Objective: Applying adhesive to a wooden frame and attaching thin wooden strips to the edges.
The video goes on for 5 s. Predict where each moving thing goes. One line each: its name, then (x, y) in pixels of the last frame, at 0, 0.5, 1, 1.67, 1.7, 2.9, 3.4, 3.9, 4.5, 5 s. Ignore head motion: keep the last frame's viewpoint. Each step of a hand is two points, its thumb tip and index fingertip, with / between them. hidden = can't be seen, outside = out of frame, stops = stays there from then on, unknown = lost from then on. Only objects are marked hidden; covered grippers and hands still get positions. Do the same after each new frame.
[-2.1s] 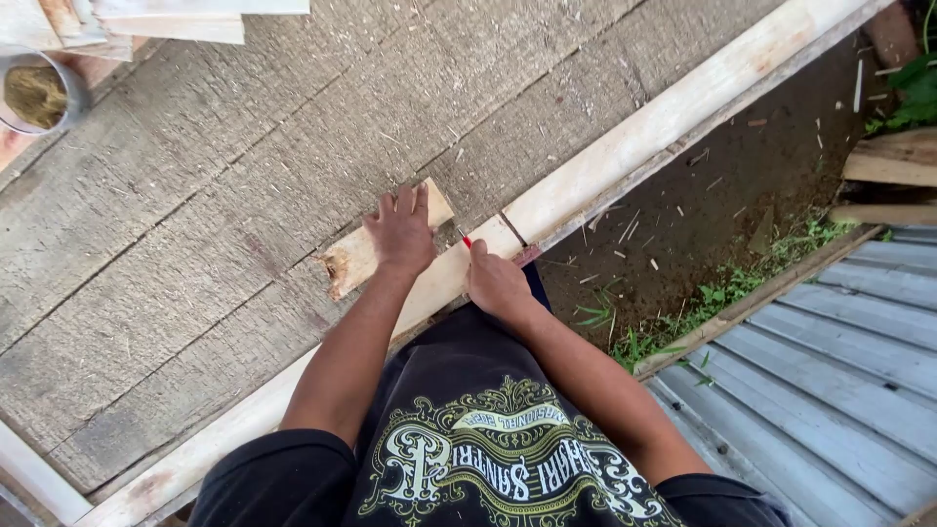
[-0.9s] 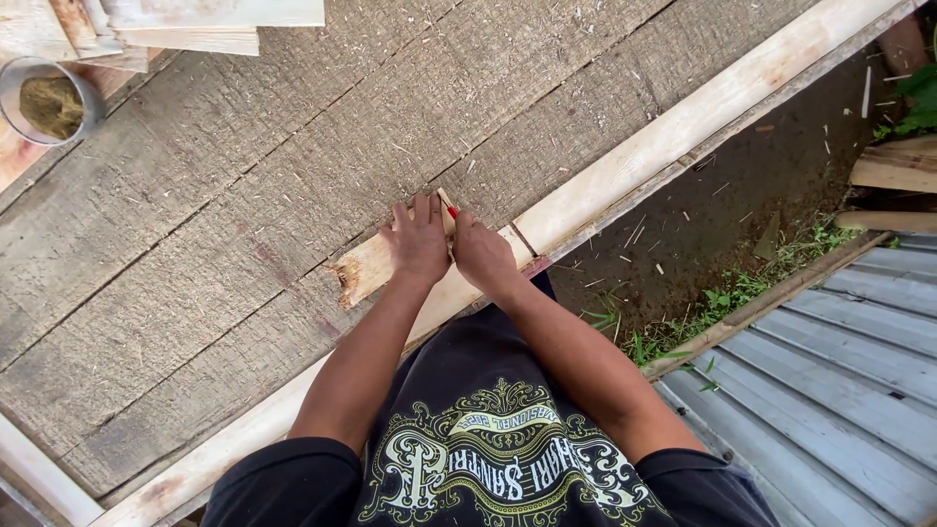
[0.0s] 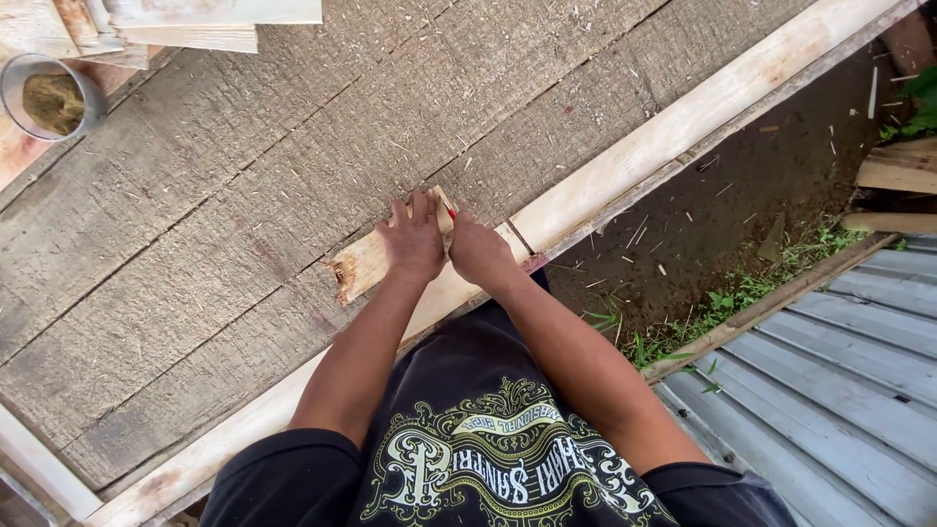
red utility knife: (452, 215) (471, 243) (466, 220) (451, 208) (452, 208) (475, 252) (456, 220) (446, 206) stops
right hand: (462, 241)/(463, 236) (477, 270)/(481, 264) (466, 245)/(476, 241) (452, 234)/(462, 229) (453, 234)/(462, 229) (478, 275)/(485, 270) (455, 243)/(464, 240) (447, 230)/(459, 227) stops

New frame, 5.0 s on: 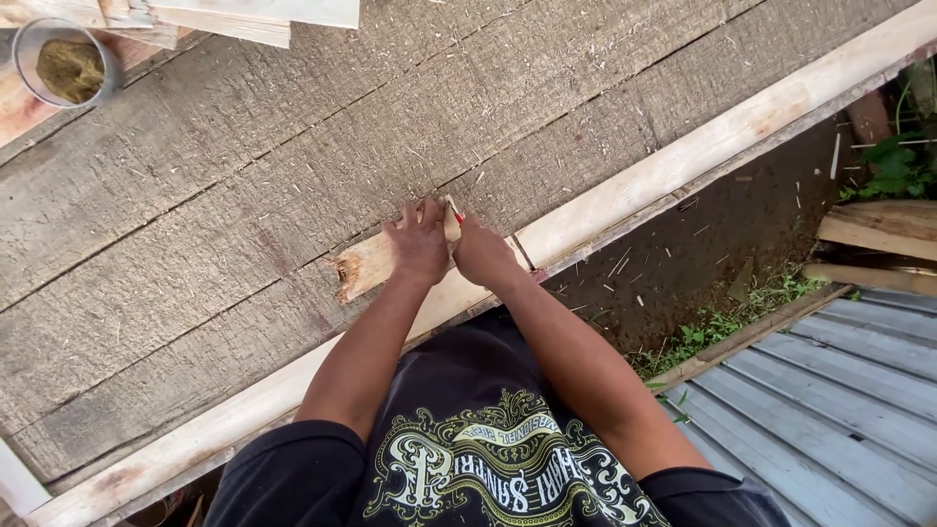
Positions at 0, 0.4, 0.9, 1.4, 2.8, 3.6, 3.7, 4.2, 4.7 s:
red utility knife: (460, 218) (473, 244) (480, 261) (469, 231) (462, 219) (483, 261) (484, 260) (479, 224) (469, 226)
right hand: (458, 242)/(470, 240) (478, 268)/(479, 266) (483, 284)/(488, 280) (465, 252)/(474, 250) (465, 245)/(472, 239) (488, 283)/(494, 275) (486, 282)/(494, 276) (471, 242)/(483, 236) (470, 248)/(473, 228)

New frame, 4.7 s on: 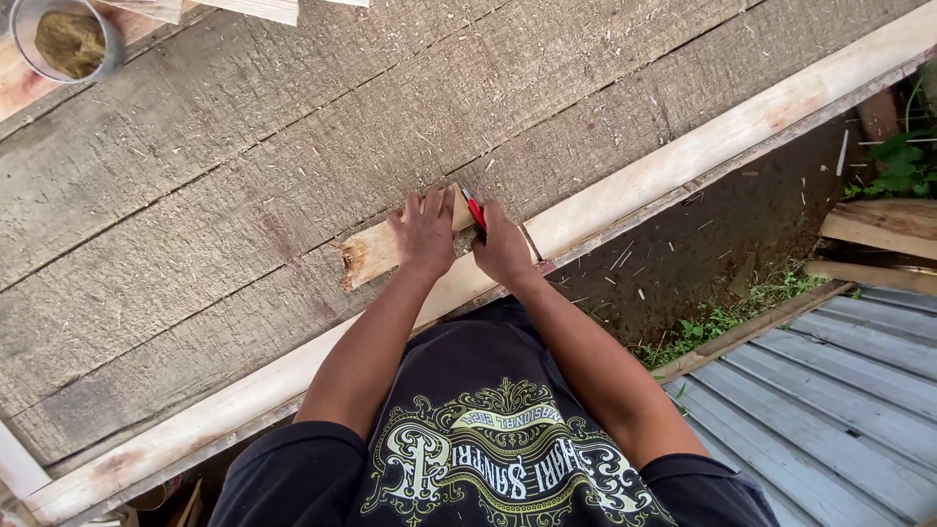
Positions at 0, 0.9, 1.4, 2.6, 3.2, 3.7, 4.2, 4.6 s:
red utility knife: (476, 214) (472, 214) (468, 207) (484, 245) (494, 214) (478, 193) (500, 196) (551, 218)
short veneer piece with a ragged end: (406, 239) (405, 237) (403, 237) (405, 236) (357, 240) (355, 231) stops
thin wood sliver: hidden hidden hidden (467, 204) (467, 204) (460, 203) (469, 192) (521, 227)
left hand: (455, 235)/(449, 191) (454, 233)/(449, 190) (456, 232)/(448, 192) (460, 235)/(448, 195) (408, 223)/(425, 190) (459, 203)/(455, 184) (471, 190)/(473, 178) (514, 208)/(516, 200)
right hand: (477, 236)/(480, 216) (463, 230)/(478, 229) (461, 226)/(475, 228) (482, 264)/(492, 261) (477, 241)/(496, 231) (462, 218)/(481, 209) (483, 220)/(500, 212) (535, 241)/(551, 231)

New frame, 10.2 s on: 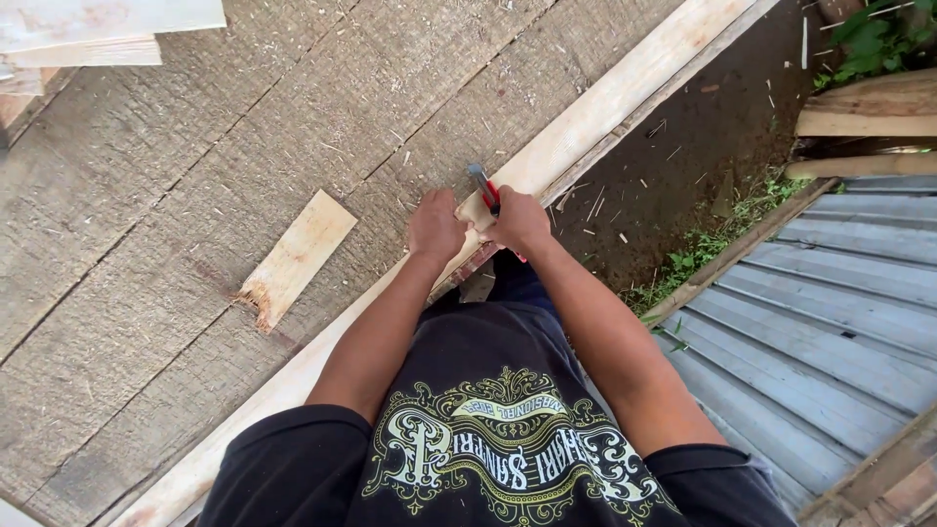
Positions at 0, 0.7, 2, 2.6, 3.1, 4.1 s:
right hand: (490, 232)/(499, 209) (494, 228)/(500, 206) (493, 229)/(500, 209) (485, 224)/(496, 206) (482, 223)/(496, 207) (468, 220)/(490, 207)

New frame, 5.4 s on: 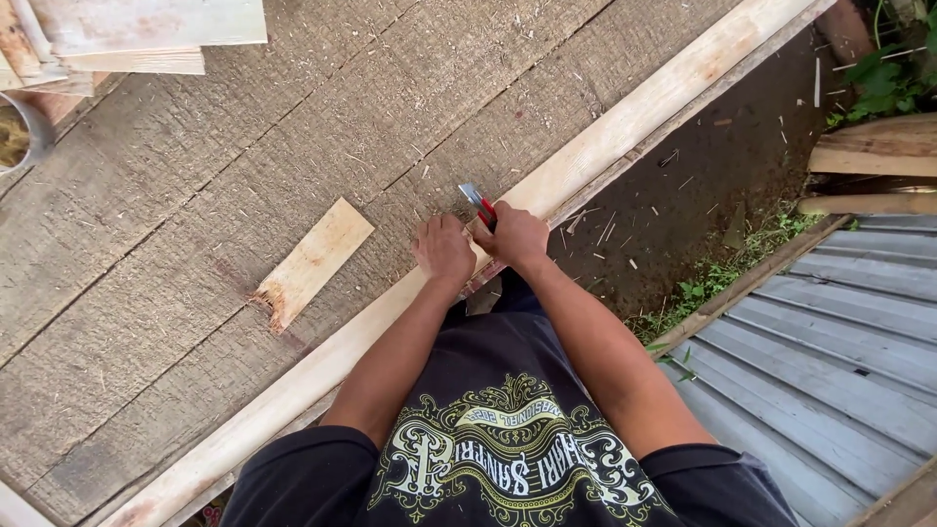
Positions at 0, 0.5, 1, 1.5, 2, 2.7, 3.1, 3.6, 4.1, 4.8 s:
red utility knife: (486, 212) (483, 218) (489, 213) (506, 216) (503, 223) (506, 219) (505, 221) (502, 211) (488, 217) (489, 216)
left hand: (465, 239)/(459, 232) (465, 232)/(457, 234) (457, 227)/(463, 240) (484, 241)/(465, 224) (484, 244)/(466, 228) (489, 250)/(471, 236) (493, 254)/(474, 236) (474, 252)/(474, 228) (483, 248)/(476, 227) (482, 250)/(475, 225)
right hand: (474, 232)/(497, 226) (474, 230)/(494, 228) (476, 227)/(496, 229) (498, 245)/(516, 226) (498, 250)/(510, 229) (501, 249)/(511, 224) (501, 248)/(514, 226) (503, 238)/(512, 217) (496, 245)/(506, 220) (498, 250)/(507, 221)

